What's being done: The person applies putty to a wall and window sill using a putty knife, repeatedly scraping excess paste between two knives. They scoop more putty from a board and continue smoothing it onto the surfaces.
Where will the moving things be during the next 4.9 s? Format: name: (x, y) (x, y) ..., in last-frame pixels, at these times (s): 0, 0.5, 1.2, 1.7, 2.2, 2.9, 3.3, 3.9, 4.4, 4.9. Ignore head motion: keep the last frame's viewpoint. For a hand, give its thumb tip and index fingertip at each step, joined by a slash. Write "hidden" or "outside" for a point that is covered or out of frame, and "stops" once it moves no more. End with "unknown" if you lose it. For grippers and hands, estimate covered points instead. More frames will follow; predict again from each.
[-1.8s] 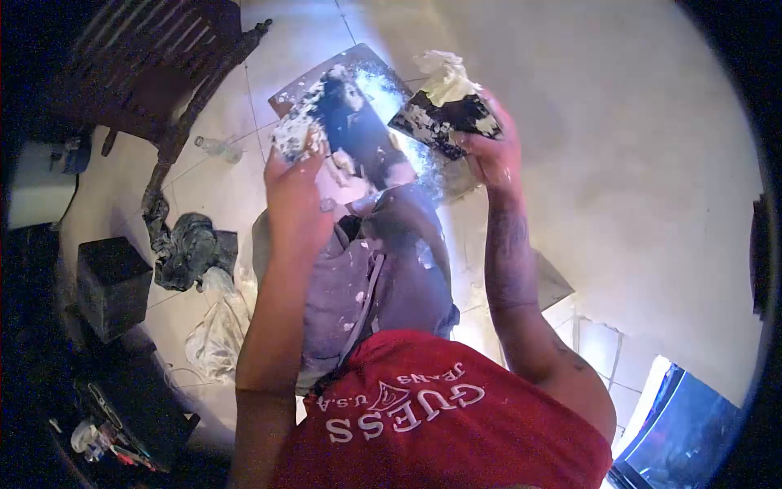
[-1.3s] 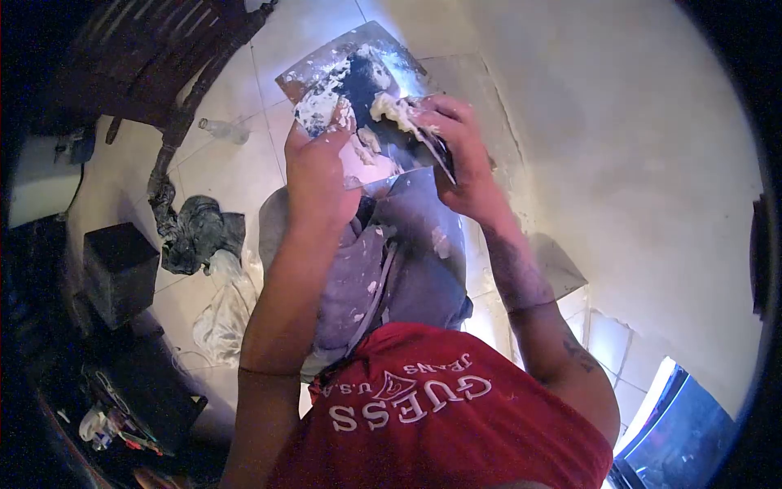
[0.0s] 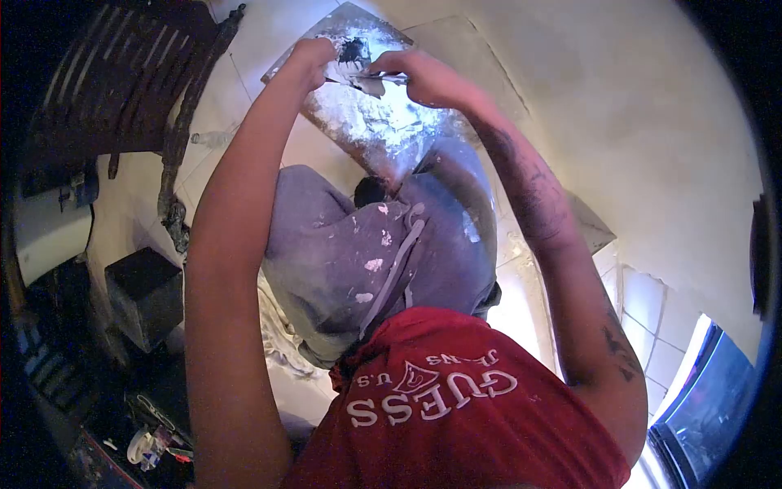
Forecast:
putty-covered rectangular metal scraper: (349, 64) (345, 33) (356, 41) (357, 64) (338, 43) (352, 47) (378, 61) (361, 60) (376, 65) (365, 48)
dark rectangular metal putty scraper: (381, 77) (411, 5) (404, 28) (381, 83) (427, 74) (454, 95) (449, 106) (427, 125) (432, 102) (495, 103)
left hand: (335, 51)/(339, 48) (334, 24)/(344, 27) (342, 34)/(345, 22) (342, 49)/(341, 48) (319, 41)/(322, 41) (333, 49)/(338, 42) (369, 56)/(366, 45) (347, 59)/(342, 47) (369, 65)/(365, 50) (354, 45)/(353, 37)
right hand: (409, 83)/(370, 71) (418, 36)/outside (428, 46)/(396, 23) (401, 86)/(370, 74) (426, 75)/(403, 45) (456, 103)/(440, 67) (469, 120)/(437, 84) (473, 136)/(427, 123) (466, 114)/(426, 93) (516, 109)/(481, 85)

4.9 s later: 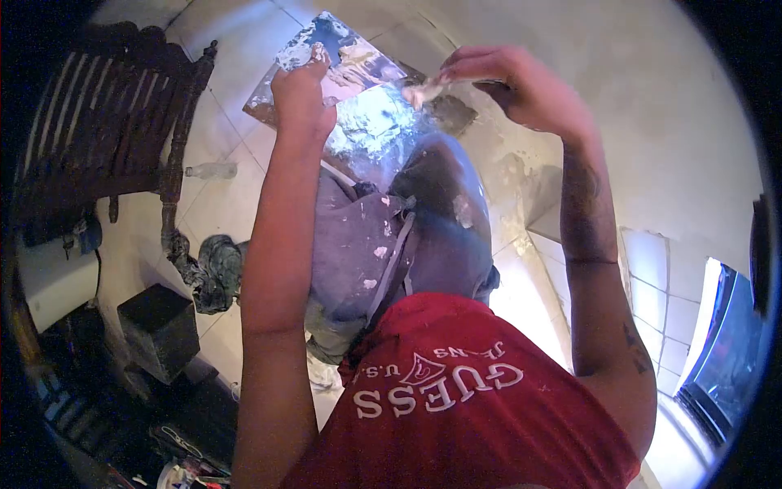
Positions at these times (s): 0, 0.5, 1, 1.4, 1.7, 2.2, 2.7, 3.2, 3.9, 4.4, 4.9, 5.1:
putty-covered rectangular metal scraper: (337, 59) (351, 57) (333, 56) (330, 49) (327, 53) (336, 49) (347, 52) (368, 57) (351, 50) (369, 61) (358, 64) (358, 54)
dark rectangular metal putty scraper: (455, 83) (419, 103) (371, 86) (431, 67) (385, 96) (418, 60) (475, 81) (439, 109) (416, 140) (442, 120) (415, 116) (460, 135)
left hand: (327, 57)/(325, 50) (331, 60)/(344, 55) (327, 57)/(316, 46) (326, 46)/(314, 36) (322, 49)/(314, 42) (334, 44)/(326, 38) (335, 53)/(331, 42) (347, 58)/(359, 54) (343, 50)/(335, 39) (345, 55)/(355, 51) (346, 67)/(337, 56) (343, 56)/(339, 46)
right hand: (475, 85)/(439, 70) (441, 120)/(419, 88) (411, 115)/(378, 88) (455, 88)/(408, 60) (420, 107)/(376, 92) (452, 73)/(399, 46) (479, 109)/(457, 68) (445, 130)/(430, 95) (444, 146)/(411, 128) (449, 130)/(429, 101) (434, 130)/(409, 111) (472, 149)/(445, 116)

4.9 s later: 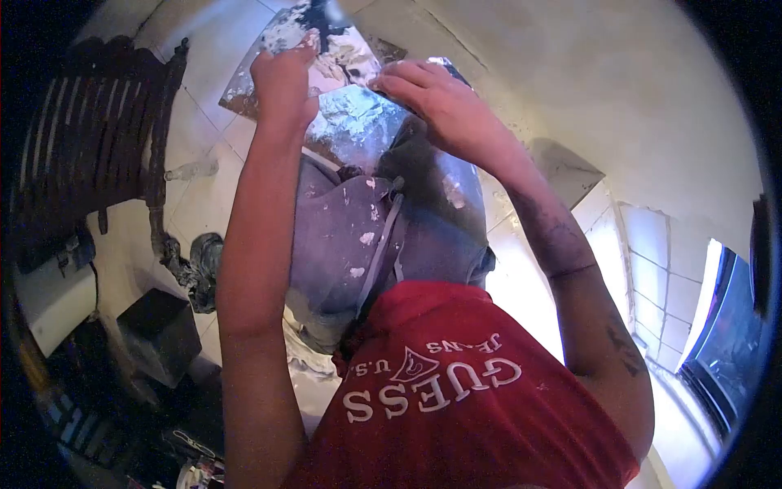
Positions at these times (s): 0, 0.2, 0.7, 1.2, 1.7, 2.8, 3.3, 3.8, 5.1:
putty-covered rectangular metal scraper: (325, 44) (325, 34) (351, 42) (338, 34) (532, 118) (644, 288) (618, 278) hidden (623, 238)
dark rectangular metal putty scraper: (391, 95) (443, 112) (440, 97) (428, 126) (551, 281) (693, 322) (650, 376) hidden (622, 305)
left hand: (312, 49)/(302, 39) (307, 38)/(304, 27) (330, 41)/(336, 31) (318, 70)/(323, 42) (528, 105)/(546, 81) (652, 285)/(651, 289) (629, 263)/(636, 259) unknown
right hand: (413, 109)/(383, 90) (457, 127)/(424, 93) (455, 118)/(428, 83) (463, 134)/(419, 117) (563, 289)/(566, 259) (687, 337)/(693, 330) (645, 395)/(653, 383) unknown

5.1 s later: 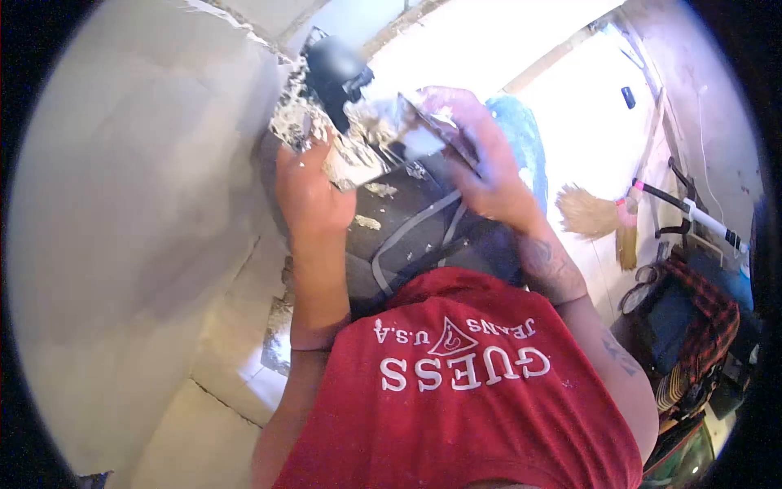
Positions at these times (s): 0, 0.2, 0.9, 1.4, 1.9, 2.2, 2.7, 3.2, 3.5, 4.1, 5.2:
putty-covered rectangular metal scraper: (342, 116) (336, 132) (314, 185) (310, 188) (308, 188) (307, 190) (311, 192) (312, 197) (311, 192) (312, 184) (314, 185)
dark rectangular metal putty scraper: (440, 132) (429, 120) (253, 33) (287, 10) outside outside (240, 12) (264, 38) (299, 34) outside (217, 14)
left hand: (330, 140)/(313, 115) (305, 158)/(300, 125) (262, 180)/(280, 160) (262, 182)/(281, 158) (263, 181)/(282, 153) (261, 184)/(281, 158) (265, 181)/(284, 156) (267, 182)/(286, 156) (265, 183)/(284, 159) stops
right hand: (458, 152)/(430, 101) (456, 123)/(421, 86) (295, 46)/(236, 7) (327, 40)/outside (290, 11)/outside outside (291, 33)/outside (308, 66)/(258, 10) (336, 54)/(285, 1) (270, 17)/outside (271, 33)/outside

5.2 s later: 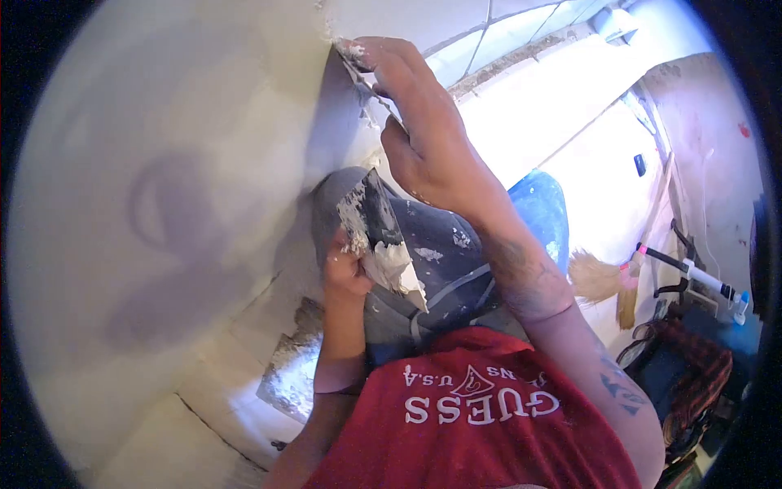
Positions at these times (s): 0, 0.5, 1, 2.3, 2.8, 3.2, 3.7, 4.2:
putty-covered rectangular metal scraper: (381, 237) (371, 245) (372, 242) (442, 198) (444, 211) (449, 224) (444, 238) (367, 248)
dark rectangular metal putty scraper: (369, 86) (383, 117) (398, 70) (580, 239) (572, 235) (560, 267) (521, 275) (541, 222)
left hand: (337, 230)/(354, 210) (333, 230)/(352, 205) (346, 231)/(354, 203) (424, 230)/(425, 201) (415, 208)/(432, 195) (429, 248)/(430, 222) (430, 222)/(434, 216) (336, 246)/(331, 220)
right hand: (405, 119)/(356, 48) (413, 148)/(383, 93) (430, 111)/(400, 46) (580, 254)/(574, 220) (579, 259)/(580, 218) (573, 276)/(558, 248) (556, 277)/(509, 271) (560, 250)/(534, 188)

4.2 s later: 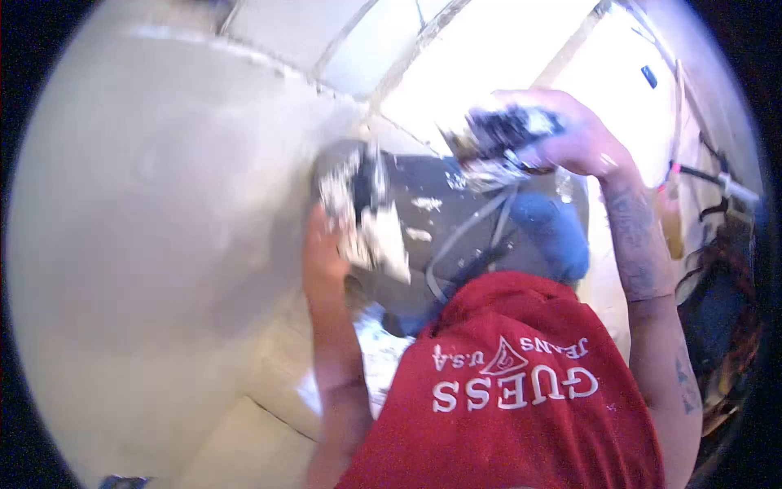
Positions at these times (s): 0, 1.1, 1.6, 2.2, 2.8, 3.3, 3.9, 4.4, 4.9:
putty-covered rectangular metal scraper: (364, 214) (344, 235) stops
dark rectangular metal putty scraper: (503, 141) (332, 98) (300, 66) (321, 92) (341, 57) (309, 83) (335, 54) (338, 98) (289, 62)
left hand: (332, 219)/(327, 197) (328, 227)/(342, 218) stops
right hand: (532, 165)/(487, 107) (373, 114)/(335, 85) (343, 85)/(300, 57) (353, 113)/(319, 80) (377, 78)/(330, 38) (344, 101)/(306, 68) (373, 66)/(326, 36) (372, 113)/(332, 82) (322, 76)/(289, 55)

